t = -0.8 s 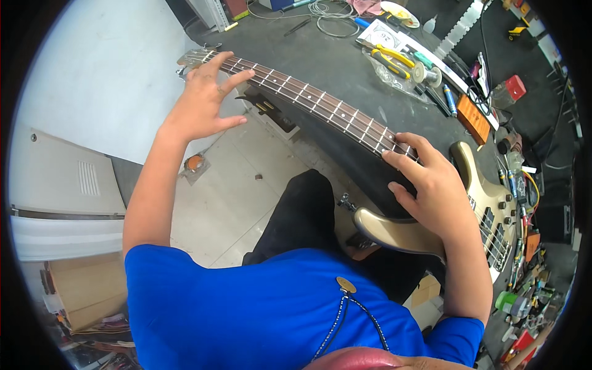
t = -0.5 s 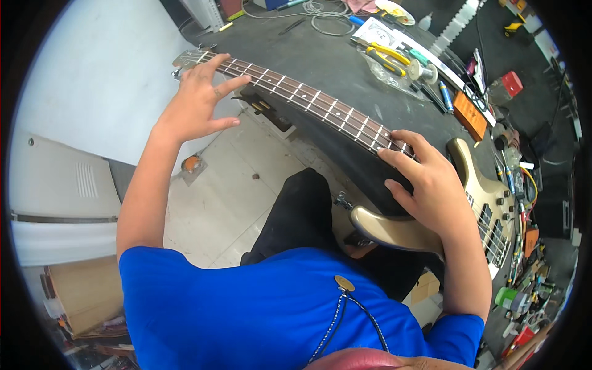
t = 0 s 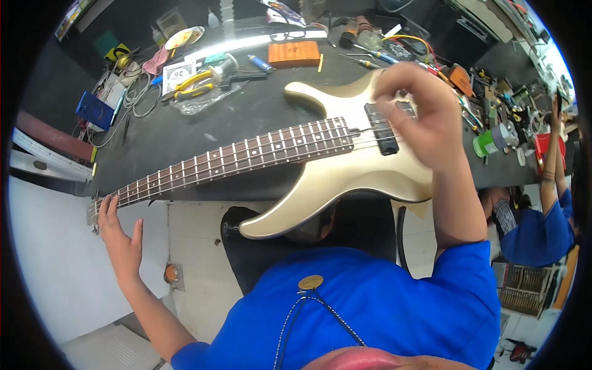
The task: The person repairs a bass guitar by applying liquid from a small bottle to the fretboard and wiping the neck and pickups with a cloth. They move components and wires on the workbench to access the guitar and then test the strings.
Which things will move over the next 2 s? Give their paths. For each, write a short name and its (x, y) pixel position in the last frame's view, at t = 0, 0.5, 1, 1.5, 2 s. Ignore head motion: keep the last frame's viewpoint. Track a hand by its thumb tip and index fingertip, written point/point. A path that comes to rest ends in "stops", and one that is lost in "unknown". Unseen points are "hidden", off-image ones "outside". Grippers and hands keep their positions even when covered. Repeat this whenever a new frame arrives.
small metal hex key: hidden hidden (352, 131) (351, 129) (359, 105)
left hand: (135, 220)/(118, 194) (231, 166)/(232, 138) (250, 170)/(255, 146) (257, 176)/(262, 156) (261, 175)/(265, 155)
right hand: (374, 120)/(374, 99) (362, 134)/(361, 129) (365, 137)/(367, 131) (361, 132)/(365, 127) (358, 116)/(357, 108)

